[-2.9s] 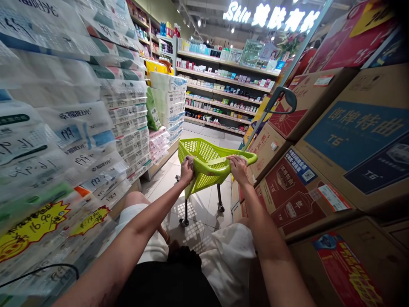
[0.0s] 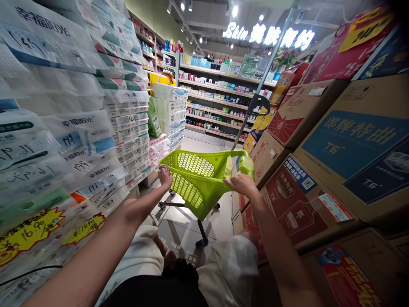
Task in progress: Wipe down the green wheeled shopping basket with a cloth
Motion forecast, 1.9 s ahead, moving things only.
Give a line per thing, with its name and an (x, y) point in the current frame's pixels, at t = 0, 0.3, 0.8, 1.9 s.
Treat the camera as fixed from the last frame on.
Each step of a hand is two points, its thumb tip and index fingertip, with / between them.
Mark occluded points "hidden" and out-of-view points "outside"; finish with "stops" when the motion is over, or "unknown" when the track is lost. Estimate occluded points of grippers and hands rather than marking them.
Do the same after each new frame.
small grayish cloth: (164, 171) (163, 169) (186, 178) (197, 196)
left hand: (173, 172)/(171, 169) (168, 176)/(166, 170) (187, 186)/(190, 177) (197, 201)/(196, 193)
right hand: (224, 180)/(234, 186) (222, 182)/(233, 187) (226, 177)/(233, 188) (216, 176)/(224, 186)

